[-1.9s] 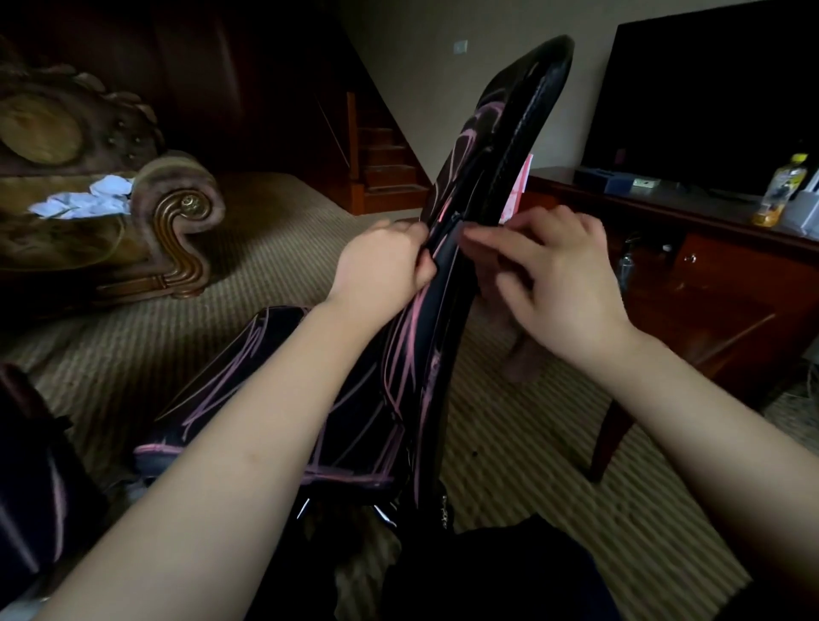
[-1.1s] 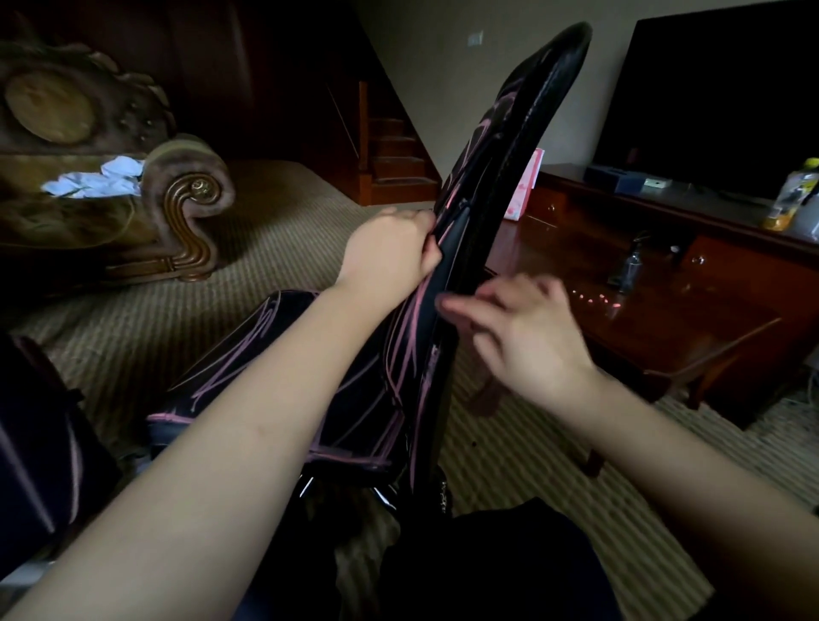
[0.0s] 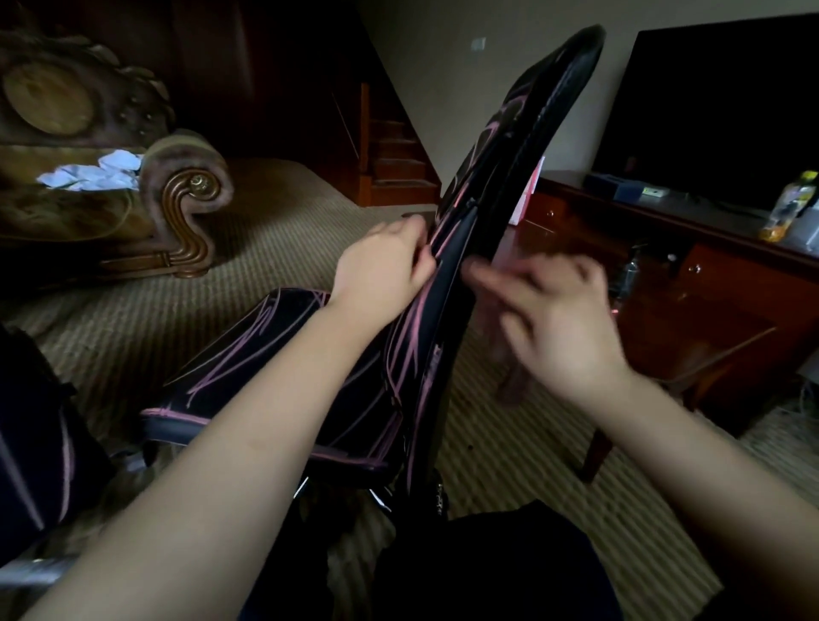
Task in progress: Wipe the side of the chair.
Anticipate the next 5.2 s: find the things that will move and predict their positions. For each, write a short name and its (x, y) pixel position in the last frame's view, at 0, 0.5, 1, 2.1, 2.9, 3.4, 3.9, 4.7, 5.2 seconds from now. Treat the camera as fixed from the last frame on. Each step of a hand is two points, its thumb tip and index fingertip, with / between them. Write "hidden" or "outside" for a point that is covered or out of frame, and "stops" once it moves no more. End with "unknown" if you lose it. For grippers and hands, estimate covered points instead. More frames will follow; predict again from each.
reddish-brown cloth: (496, 320) (473, 357) (455, 392) (458, 443) (450, 382) (455, 418) (458, 451) (460, 437) (448, 423)
left hand: (428, 242)/(419, 236) (389, 325)/(379, 323) (390, 328)/(381, 324) (393, 326)/(386, 321) (393, 352)/(383, 348) (396, 351)/(386, 351) (394, 349)/(385, 348) (392, 351)/(384, 347) (386, 360)/(374, 354)
right hand: (507, 307)/(477, 258) (486, 336)/(463, 294) (459, 377)/(438, 342) (463, 434)/(439, 406) (459, 372)/(448, 331) (464, 405)/(444, 368) (464, 437)/(438, 409) (473, 421)/(444, 391) (463, 408)/(437, 380)

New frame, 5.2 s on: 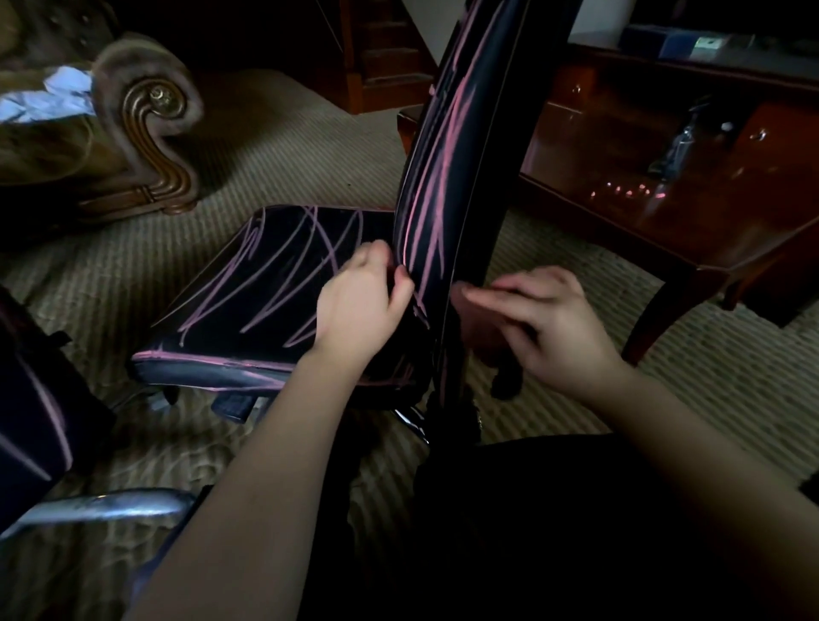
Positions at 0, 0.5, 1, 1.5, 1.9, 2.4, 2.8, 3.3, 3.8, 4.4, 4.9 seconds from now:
reddish-brown cloth: (484, 333) (483, 349) (483, 389) (478, 438) (471, 428) (476, 413) (488, 364) (499, 334) (514, 295) (549, 223) (515, 296)
black swivel chair with pink scribbles: (415, 243) (419, 247) (424, 250) (423, 254) (425, 254) (428, 248) (430, 236) (429, 232) (436, 226) (420, 231) (381, 228)
left hand: (398, 263)/(382, 258) (405, 275)/(392, 271) (413, 273)/(400, 273) (415, 272)/(402, 270) (418, 271)/(406, 270) (421, 269)/(409, 271) (425, 270)/(410, 270) (426, 271)/(412, 271) (423, 272)/(412, 271) (396, 284)/(386, 279) (252, 314)/(253, 308)
right hand: (501, 314)/(466, 281) (500, 326)/(465, 297) (482, 363)/(444, 340) (478, 439)/(461, 425) (465, 424)/(455, 398) (474, 409)/(462, 384) (498, 346)/(472, 311) (504, 314)/(477, 281) (517, 276)/(485, 243) (584, 194)/(562, 127) (535, 285)/(493, 217)

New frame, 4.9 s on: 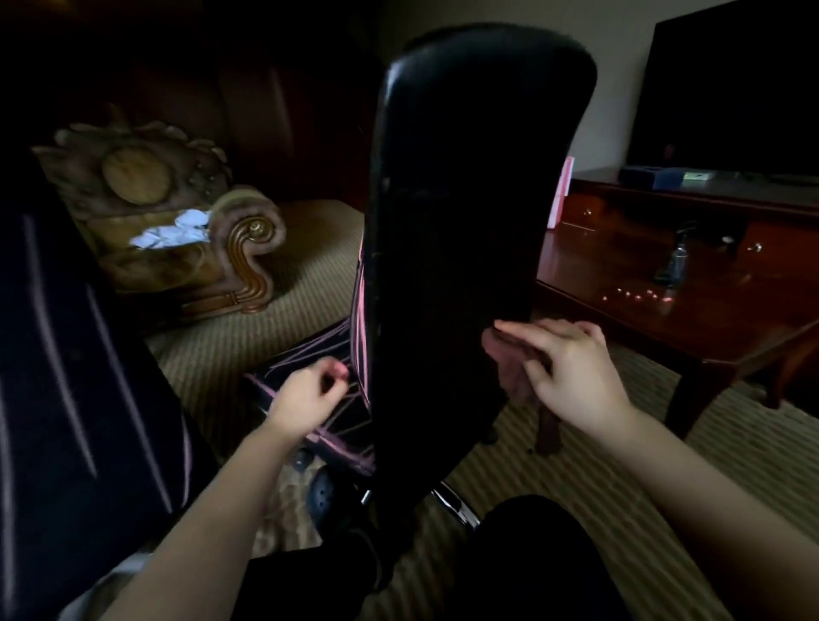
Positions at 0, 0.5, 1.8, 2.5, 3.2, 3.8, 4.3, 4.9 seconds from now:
reddish-brown cloth: (514, 369) (488, 368) (560, 182) (322, 120) (222, 202) (207, 143) (199, 140) (224, 204)
black swivel chair with pink scribbles: (429, 327) (420, 312) (376, 303) (333, 305) (262, 300) (274, 311) stops
left hand: (343, 382)/(342, 378) (371, 339)/(364, 320) (369, 181)/(376, 154) (151, 9)/(182, 12) (81, 58)/(132, 69) (116, 112)/(135, 67) (139, 127)/(137, 69) (156, 141)/(136, 58)
right hand: (527, 362)/(497, 321) (497, 343)/(467, 300) (571, 162)/(558, 111) (318, 87)/(270, 36) (221, 187)/(178, 174) (189, 119)/(139, 104) (156, 82)/(116, 80) (216, 163)/(173, 153)

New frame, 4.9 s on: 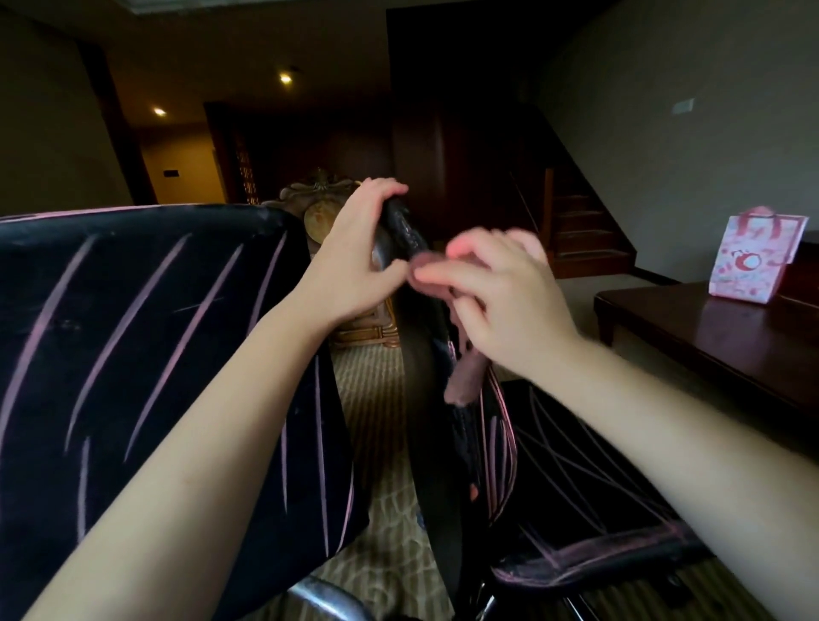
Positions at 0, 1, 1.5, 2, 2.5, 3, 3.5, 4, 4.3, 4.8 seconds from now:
reddish-brown cloth: (461, 327) (494, 443) (501, 455) (497, 452) (493, 454) (490, 420) (490, 426) (490, 463) (499, 504) (500, 606)
left hand: (407, 261)/(405, 194) (425, 284)/(411, 204) (424, 287)/(407, 193) (441, 356)/(419, 346) (441, 364)/(431, 373) (441, 363)/(431, 372) (433, 385)/(434, 390) (443, 422)/(440, 427) (441, 466)/(444, 468) (435, 537)/(444, 535)
right hand: (462, 290)/(425, 277) (496, 410)/(463, 403) (499, 419)/(467, 421) (494, 419)/(460, 417) (489, 410)/(452, 400) (482, 371)/(448, 363) (478, 368)/(445, 359) (480, 410)/(453, 401) (499, 466)/(475, 453) (497, 570)/(468, 558)

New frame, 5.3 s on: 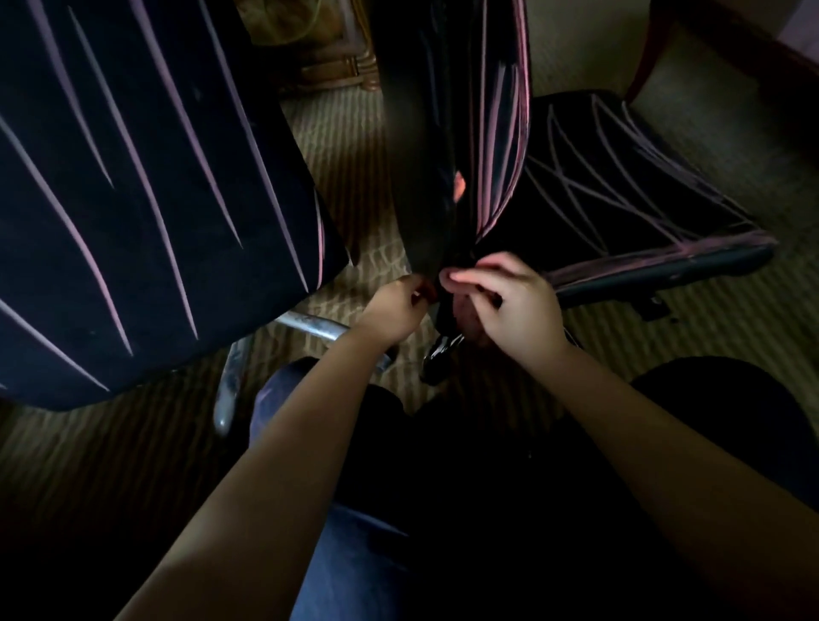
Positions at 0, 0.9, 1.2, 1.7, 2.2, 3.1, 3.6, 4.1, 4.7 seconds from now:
reddish-brown cloth: (468, 312) (445, 346) (447, 348) (452, 325) (459, 333) (591, 75) outside outside outside
black swivel chair with pink scribbles: (505, 173) (505, 202) (505, 195) (502, 195) (497, 189) (530, 129) outside outside outside
left hand: (420, 303)/(429, 298) (406, 336)/(426, 317) (408, 335)/(428, 317) (413, 278)/(434, 267) (409, 273)/(427, 263) unknown
right hand: (474, 292)/(456, 272) (454, 335)/(447, 324) (451, 343)/(442, 336) (457, 313)/(447, 300) (460, 333)/(449, 321) outside outside outside outside

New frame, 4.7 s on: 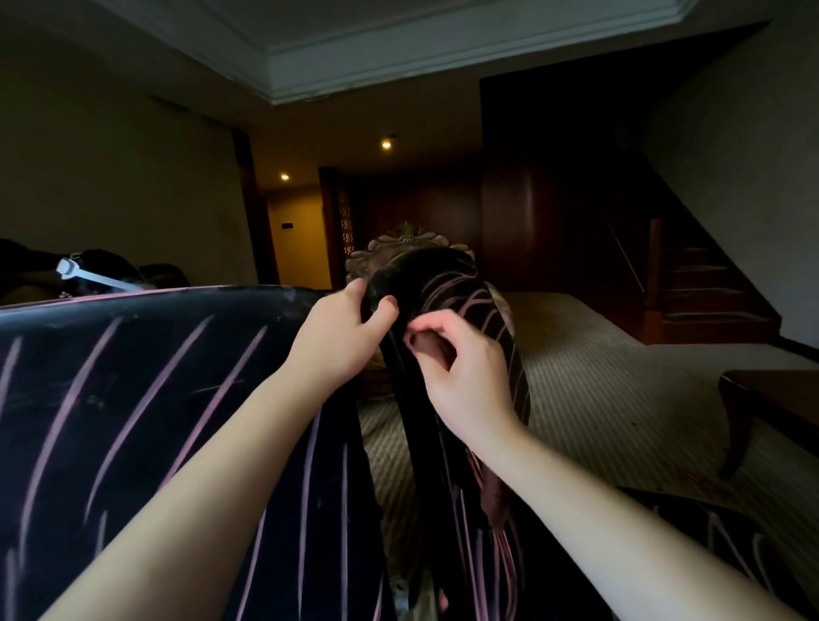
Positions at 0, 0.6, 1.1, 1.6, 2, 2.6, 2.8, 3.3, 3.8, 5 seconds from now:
reddish-brown cloth: (454, 403) (478, 399) (485, 342) (466, 352) (468, 353) (465, 344) (446, 328) (459, 347) (470, 353) (468, 398)
black swivel chair with pink scribbles: (493, 499) (491, 508) (501, 474) (500, 473) (501, 476) (497, 455) (496, 457) (496, 466) (500, 478) (493, 492)
left hand: (394, 291)/(386, 301) (396, 290)/(389, 292) (390, 268)/(387, 286) (378, 275)/(379, 284) (378, 278)/(383, 286) (377, 280)/(383, 276) (378, 279)/(388, 280) (376, 280)/(380, 278) (377, 279)/(376, 276) (378, 280)/(374, 280)
right hand: (419, 343)/(412, 323) (452, 307)/(442, 300) (483, 265)/(489, 269) (437, 294)/(428, 291) (441, 294)/(432, 293) (442, 280)/(441, 274) (426, 301)/(416, 282) (445, 296)/(435, 297) (452, 285)/(444, 286) (433, 314)/(417, 303)

